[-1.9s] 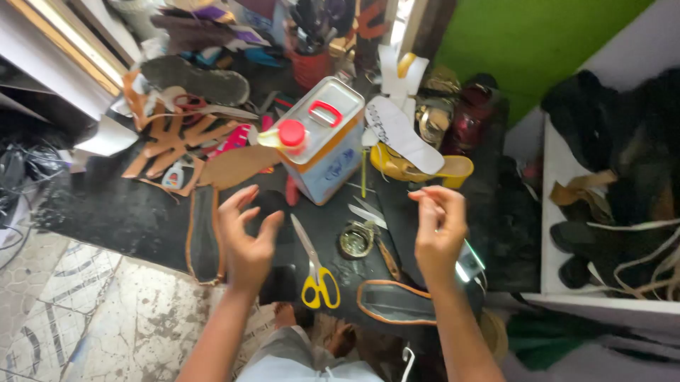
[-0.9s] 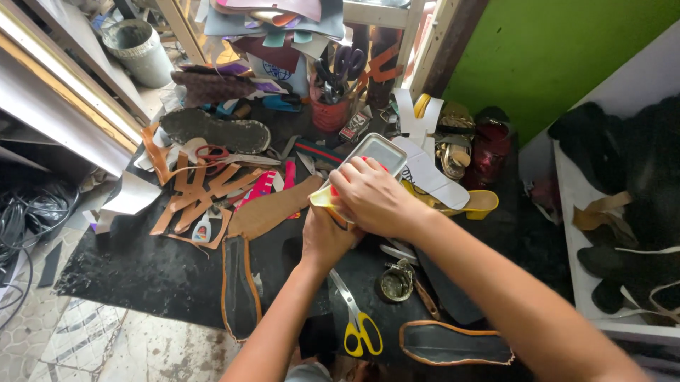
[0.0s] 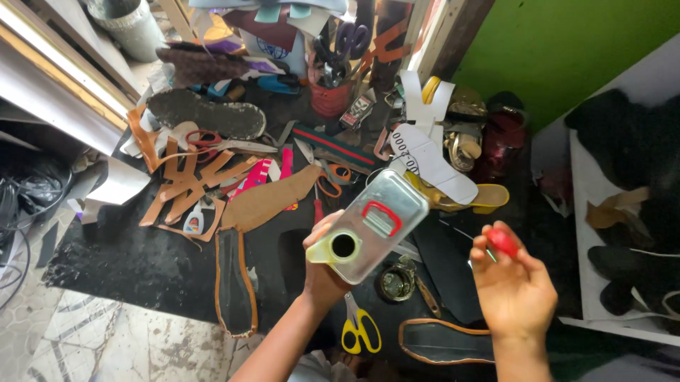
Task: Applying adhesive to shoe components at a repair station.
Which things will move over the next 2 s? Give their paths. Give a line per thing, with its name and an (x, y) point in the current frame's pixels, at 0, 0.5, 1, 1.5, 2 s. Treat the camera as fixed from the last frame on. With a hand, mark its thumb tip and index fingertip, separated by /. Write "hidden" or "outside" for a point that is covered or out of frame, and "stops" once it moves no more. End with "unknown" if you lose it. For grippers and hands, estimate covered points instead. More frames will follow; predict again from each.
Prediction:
blue and orange adhesive can: (367, 228) (341, 180) (483, 236) (569, 342) (548, 315)
red screw cap: (503, 242) (463, 278) hidden hidden hidden
left hand: (380, 254)/(352, 222) (330, 224)/(314, 190) (451, 269)/(424, 236) (505, 364)/(505, 339) (494, 357)/(466, 314)
right hand: (526, 251)/(500, 225) (468, 264)/(458, 250) (565, 306)/(534, 262) (634, 372)/(623, 337) (626, 329)/(610, 307)

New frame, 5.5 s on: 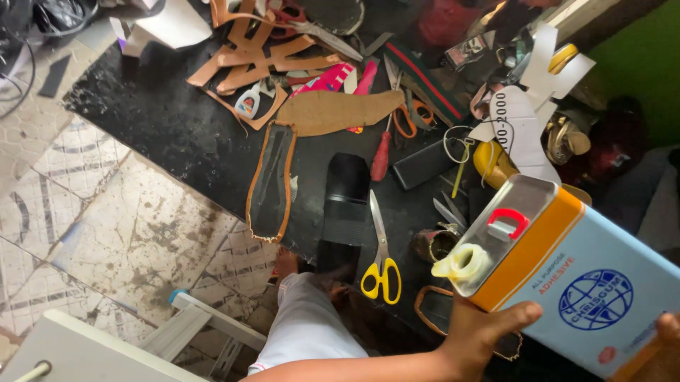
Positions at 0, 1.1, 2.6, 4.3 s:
blue and orange adhesive can: (568, 281) (511, 212) (517, 128) (675, 157)
left hand: (533, 308)/(523, 262) (479, 270)/(449, 222) (489, 225)/(505, 233) (622, 337)/outside

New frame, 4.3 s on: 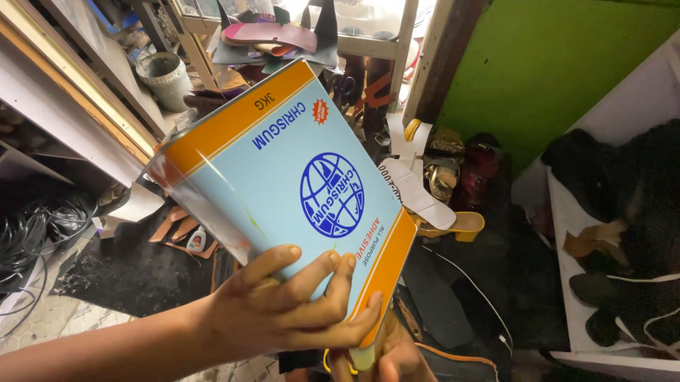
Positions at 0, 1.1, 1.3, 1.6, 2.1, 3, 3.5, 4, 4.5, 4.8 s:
blue and orange adhesive can: (297, 196) (317, 241) (321, 245) (323, 242) (330, 242) (343, 192) (353, 200) (356, 203) (362, 206) (362, 206)
left hand: (348, 302)/(369, 300) (344, 284)/(357, 266) (340, 285)/(362, 269) (341, 283)/(361, 269) (350, 283)/(367, 270) (353, 228)/(310, 190) (364, 230)/(329, 207) (371, 240)/(317, 200) (386, 256)/(349, 199) (357, 320)/(376, 284)

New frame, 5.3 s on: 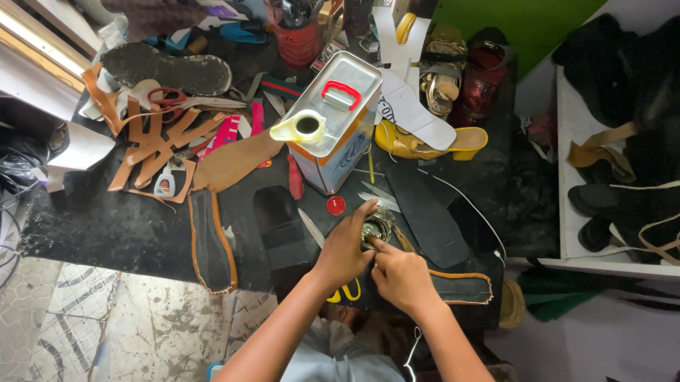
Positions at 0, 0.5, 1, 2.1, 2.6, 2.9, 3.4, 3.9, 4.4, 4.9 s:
black shoe sole: (427, 215) (427, 215) (427, 215) (427, 215) (427, 215) (427, 215) (427, 215) (427, 215) (435, 231) (446, 205)
left hand: (373, 251)/(371, 198) (376, 247)/(365, 201) (375, 248)/(363, 197) (381, 256)/(364, 200) (351, 215)/(343, 190) (322, 233)/(340, 208) (317, 214)/(318, 192) (425, 226)/(451, 202) (419, 220)/(454, 211) (428, 219)/(483, 198)
right hand: (376, 267)/(384, 270) (384, 270)/(389, 269) (382, 252)/(392, 269) (496, 222)/(471, 269) (440, 232)/(429, 255) (373, 270)/(392, 281) (615, 269)/(537, 250) (642, 303)/(546, 229) outside/(610, 281) outside/(657, 293)

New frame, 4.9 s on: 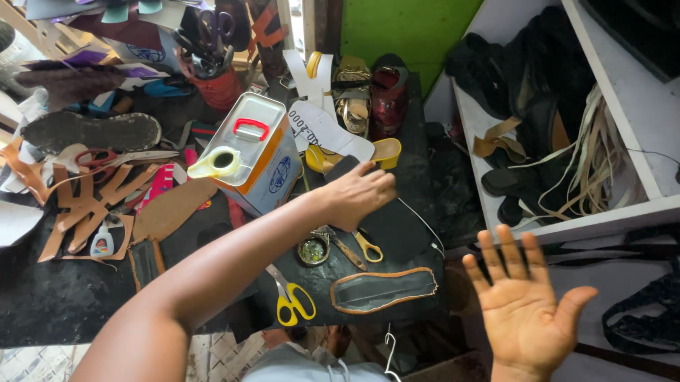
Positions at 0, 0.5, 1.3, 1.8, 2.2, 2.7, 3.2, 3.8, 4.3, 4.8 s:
black shoe sole: (367, 207) (396, 144) (346, 190) (347, 187) (347, 186) (339, 194) (338, 196) (332, 194) (349, 200) (351, 210)
left hand: (353, 223)/(393, 194) (351, 198)/(374, 168) (303, 192)/(361, 195) (303, 201)/(360, 200) (303, 206)/(358, 202) (294, 204)/(356, 202) (294, 203)/(353, 202) (306, 203)/(344, 207) (326, 210)/(359, 222) (319, 212)/(361, 211)
right hand: (599, 290)/(525, 234) (565, 290)/(532, 223) (355, 321)/(361, 255) (390, 252)/(368, 256) (394, 246)/(373, 250) (406, 283)/(387, 232) (346, 326)/(375, 262) (363, 310)/(368, 297) (352, 335)/(366, 331) (508, 202)/(458, 263)

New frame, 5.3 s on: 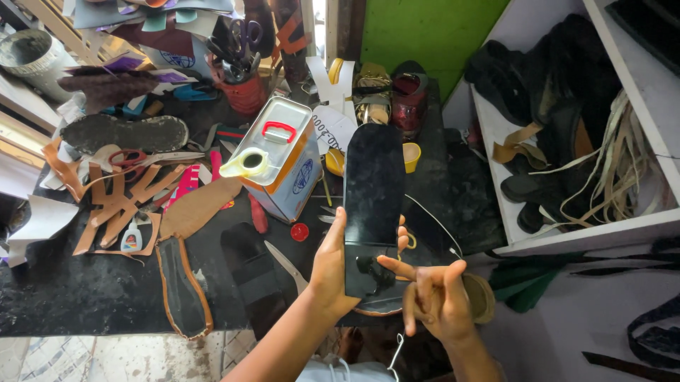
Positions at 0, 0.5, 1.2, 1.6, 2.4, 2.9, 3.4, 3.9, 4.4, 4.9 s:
blue and orange adhesive can: (277, 158) (277, 158) (277, 158) (277, 158) (277, 158) (277, 158) (277, 158) (283, 157) (293, 170) (293, 183)
black shoe sole: (373, 210) (367, 211) (412, 213) (399, 231) (383, 228) stops
left hand: (337, 205)/(394, 215) (333, 205)/(390, 212) (391, 205)/(421, 212) (380, 223)/(402, 224) (364, 218)/(371, 223) (365, 218)/(368, 220) (379, 229)/(366, 212) (300, 206)/(245, 178) (298, 205)/(264, 169) (285, 207)/(300, 209)
right hand: (467, 263)/(434, 308) (424, 328)/(458, 309) (540, 314)/(511, 311) (561, 353)/(535, 332) (392, 296)/(423, 297) (437, 292)/(428, 315) (651, 276)/(585, 292) (509, 236)/(475, 226) (473, 242)/(447, 231) (401, 184)/(396, 172)

